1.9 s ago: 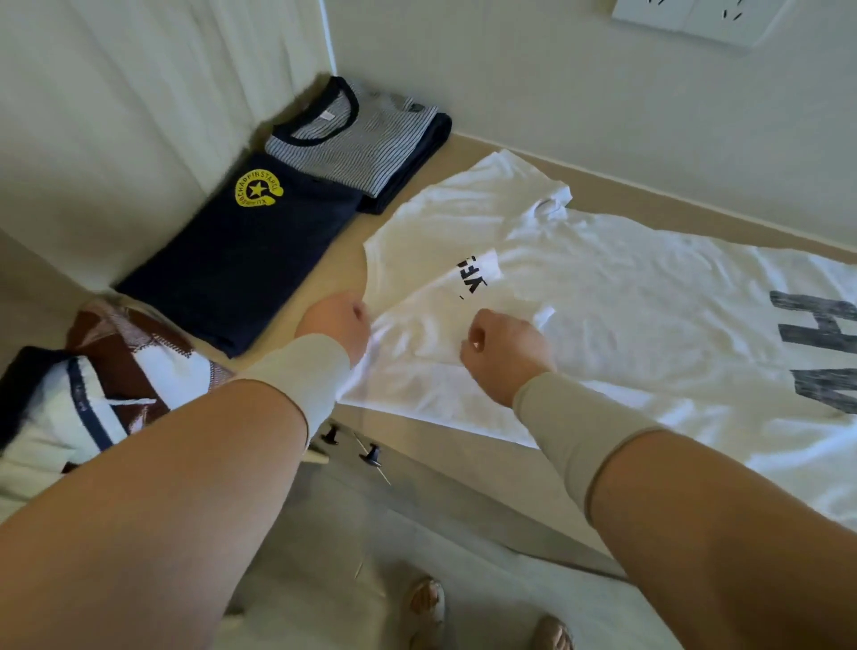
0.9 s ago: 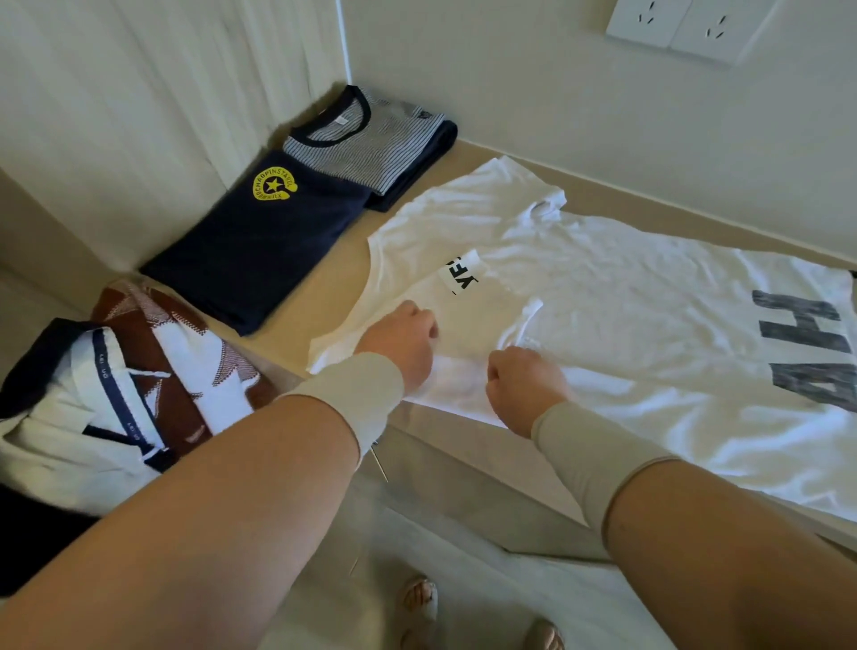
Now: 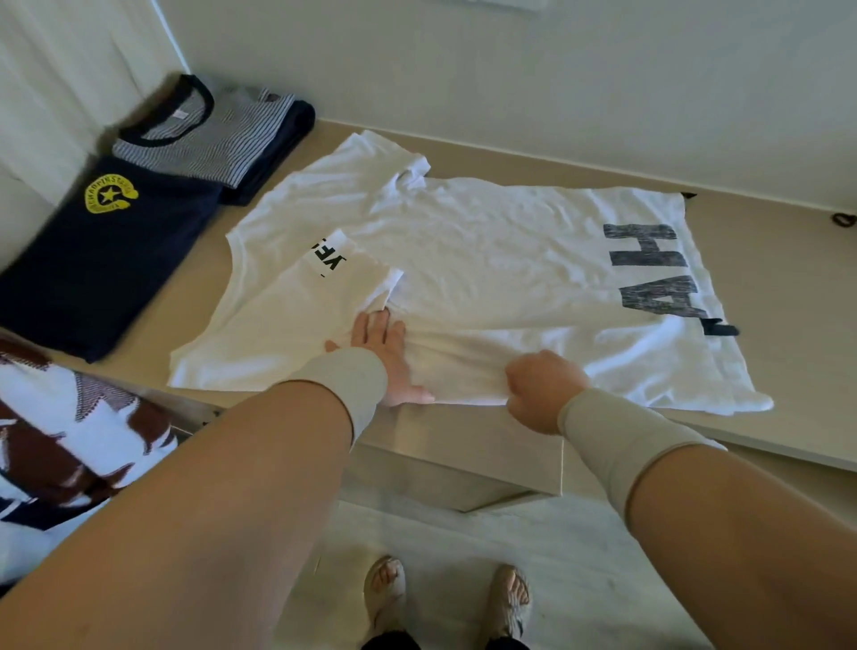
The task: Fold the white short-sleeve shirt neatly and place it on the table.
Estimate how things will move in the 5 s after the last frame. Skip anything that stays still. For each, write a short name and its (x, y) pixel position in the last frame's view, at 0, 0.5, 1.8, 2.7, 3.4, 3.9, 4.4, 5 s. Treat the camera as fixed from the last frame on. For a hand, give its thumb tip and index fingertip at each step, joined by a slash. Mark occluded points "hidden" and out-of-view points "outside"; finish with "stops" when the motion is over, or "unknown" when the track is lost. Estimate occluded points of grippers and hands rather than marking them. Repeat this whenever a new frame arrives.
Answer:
white short-sleeve shirt: (469, 288) (475, 288) (513, 291) (517, 296) (499, 289) stops
left hand: (434, 389)/(397, 319) (513, 387)/(522, 347) (533, 385)/(545, 335) (634, 350)/(627, 322) (638, 367)/(630, 318) (641, 371)/(644, 333) (644, 371)/(643, 330) (637, 366)/(640, 330)
right hand: (513, 389)/(512, 382) (662, 398)/(647, 380) (743, 374)/(739, 372) (748, 361)/(756, 374) (725, 352)/(722, 356) (730, 360)/(731, 367) (759, 361)/(759, 367) (669, 363)/(676, 324)

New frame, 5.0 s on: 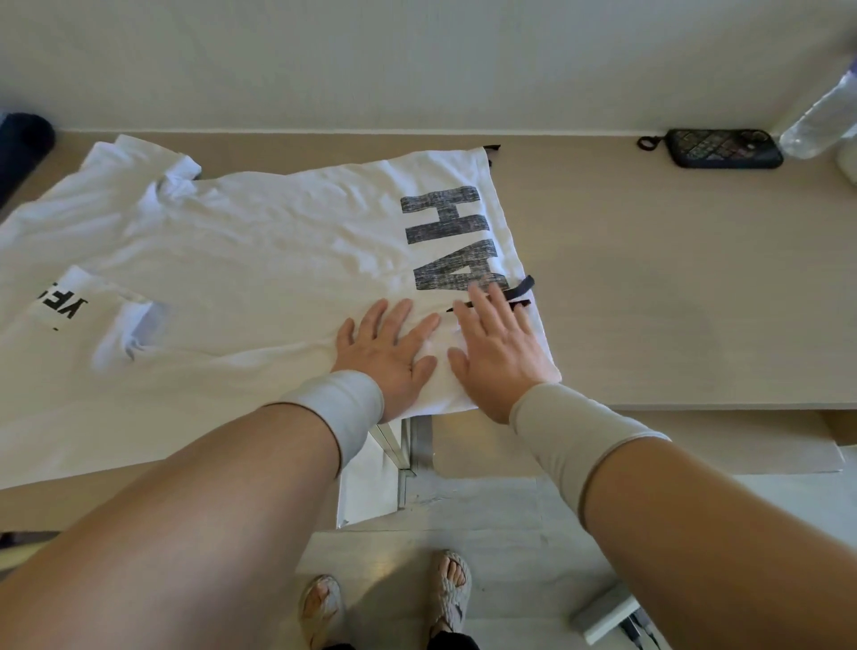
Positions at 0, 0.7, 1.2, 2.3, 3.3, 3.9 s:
white short-sleeve shirt: (248, 302) (236, 292) (267, 284) (282, 290) (256, 320) (269, 306)
left hand: (430, 351)/(434, 310) (388, 284)/(391, 254) (359, 199)/(357, 179) (284, 173)/(286, 173) (310, 265)/(306, 268) (393, 267)/(366, 226)
right hand: (457, 342)/(466, 296) (408, 285)/(404, 247) (377, 216)/(381, 191) (458, 175)/(447, 171) (482, 262)/(481, 259) (487, 208)/(491, 231)

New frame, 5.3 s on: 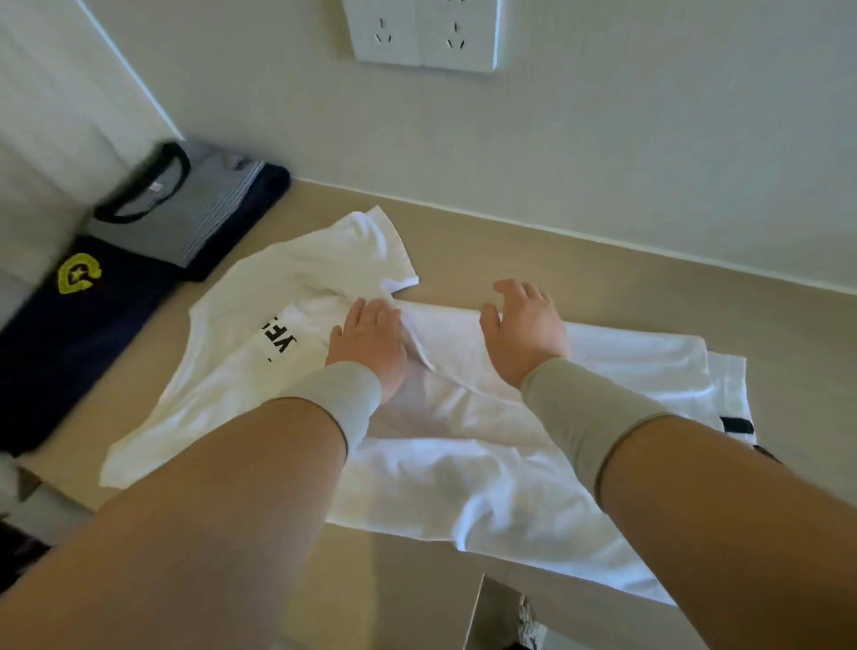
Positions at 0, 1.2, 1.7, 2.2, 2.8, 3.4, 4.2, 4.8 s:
white short-sleeve shirt: (442, 422) (366, 417) (380, 422) (375, 416) (352, 423) (358, 420) (351, 416) (353, 403)
left hand: (393, 336)/(392, 305) (212, 293)/(232, 295) (222, 290)/(222, 299) (214, 278)/(220, 271) (216, 345)/(228, 348) (196, 312)/(203, 295) (212, 285)/(224, 278) (244, 310)/(256, 300)
right hand: (491, 300)/(498, 280) (318, 262)/(316, 283) (349, 330)/(369, 310) (366, 319)/(386, 303) (334, 357)/(339, 359) (312, 336)/(330, 320) (311, 331)/(353, 303) (330, 326)/(353, 306)

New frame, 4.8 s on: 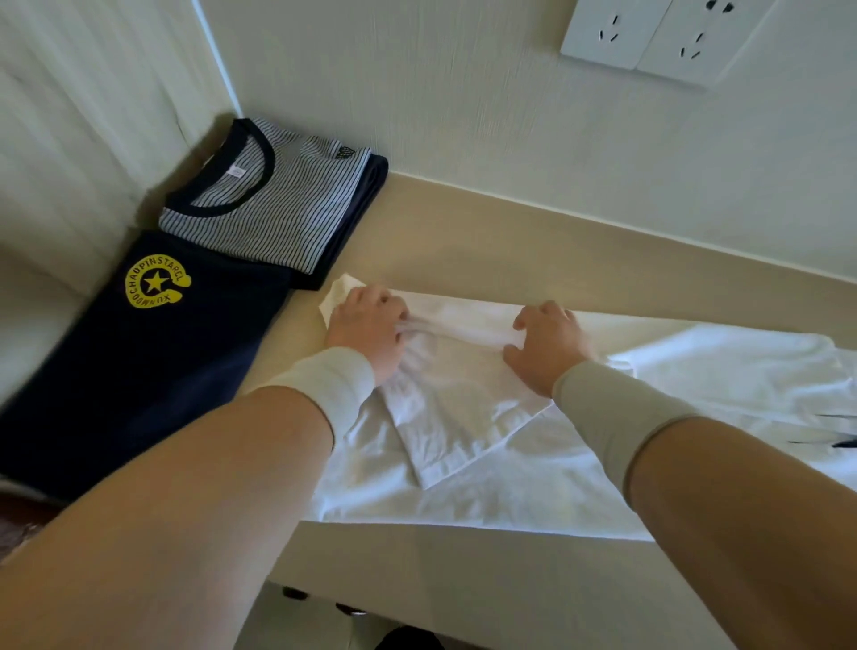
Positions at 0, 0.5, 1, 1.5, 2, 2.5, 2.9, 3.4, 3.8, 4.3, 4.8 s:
white short-sleeve shirt: (556, 422) (578, 435) (579, 436) (583, 434) (598, 432) (613, 414) (670, 421) (679, 434) (677, 433) (672, 431) (664, 431)
left hand: (401, 325)/(405, 313) (402, 437)/(418, 417) (391, 431)/(412, 434) (423, 422)/(425, 434) (605, 382)/(607, 373) (738, 412)/(726, 398) (764, 413)/(745, 405) (842, 462)/(823, 439) (833, 429)/(829, 399) (816, 445)/(796, 398) (802, 366)/(801, 390)
right hand: (507, 340)/(518, 318) (528, 385)/(545, 398) (552, 374)/(544, 365) (557, 382)/(544, 359) (688, 412)/(676, 393) (842, 428)/(818, 415) outside outside outside outside (838, 386)/(855, 396)

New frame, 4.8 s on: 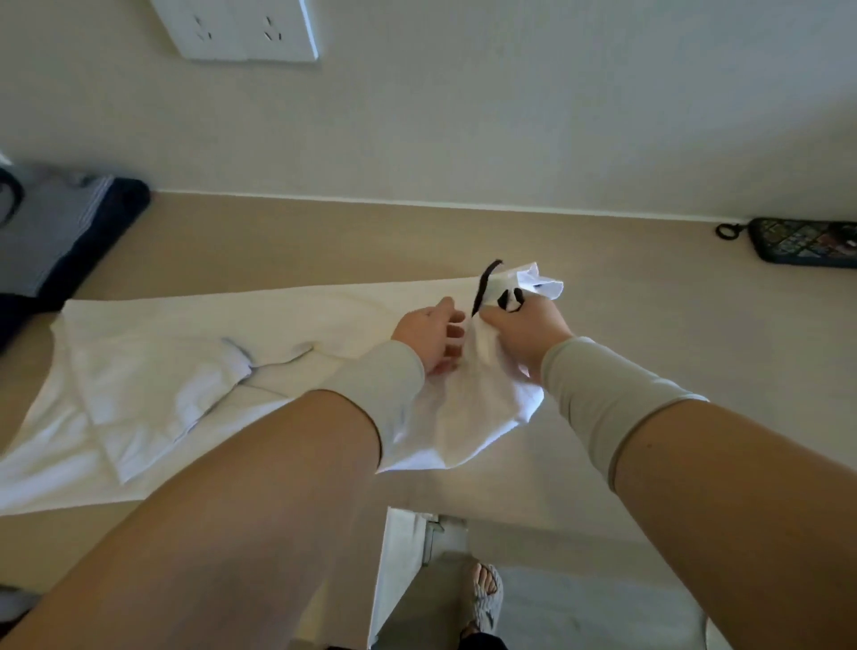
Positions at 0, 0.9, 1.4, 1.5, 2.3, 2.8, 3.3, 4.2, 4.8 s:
white short-sleeve shirt: (295, 382) (195, 393) (185, 398) (181, 403) (169, 396) (162, 408) (166, 406) (162, 406) (159, 410)
left hand: (451, 301)/(466, 324) (168, 352)/(168, 351) (130, 361)/(125, 402) (150, 405)/(134, 426) (238, 440)/(241, 390) (258, 457)/(265, 445) (244, 464)/(251, 417) (243, 485)/(272, 455) (213, 428)/(207, 443)
right hand: (484, 314)/(491, 321) (280, 346)/(280, 347) (270, 379)/(290, 345) (263, 384)/(286, 345) (301, 457)/(325, 450) (346, 476)/(356, 472) (348, 471)/(354, 475) (320, 472)/(334, 475) (275, 407)/(281, 372)

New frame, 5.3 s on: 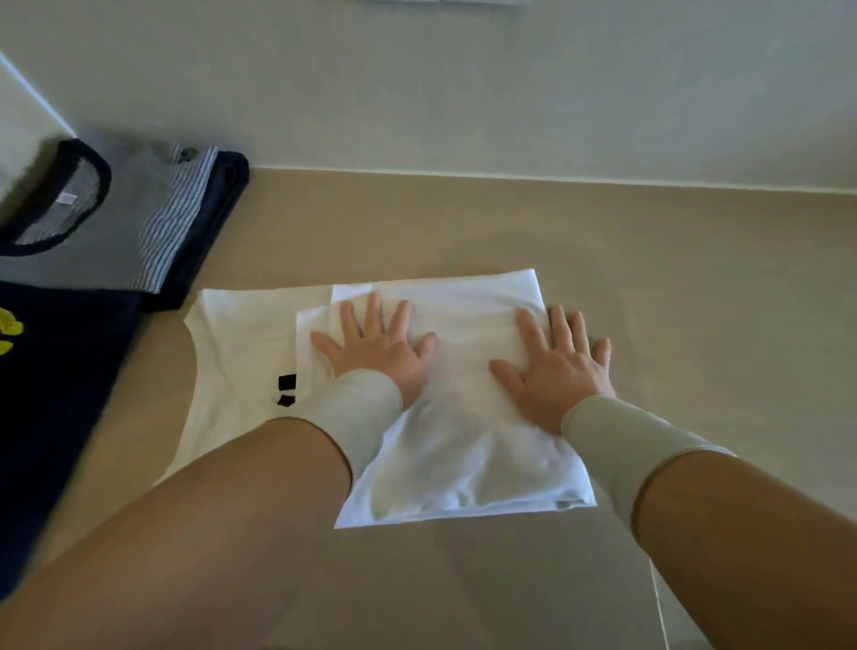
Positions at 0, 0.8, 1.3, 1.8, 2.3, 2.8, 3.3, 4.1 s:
white short-sleeve shirt: (388, 395) (385, 396) (384, 393) (401, 378) (409, 370) (409, 372) (394, 367) (409, 385)
left hand: (428, 330)/(404, 298) (462, 310)/(427, 264) (465, 309)/(453, 271) (467, 293)/(444, 252) (466, 286)/(440, 248) (392, 294)/(369, 265) (488, 357)/(480, 315) (477, 438)/(478, 441)
right hand: (496, 357)/(522, 309) (494, 268)/(492, 265) (534, 240)/(539, 242) (514, 262)/(538, 230) (516, 259)/(526, 224) (510, 278)/(537, 246) (586, 362)/(575, 338) (618, 421)/(597, 400)

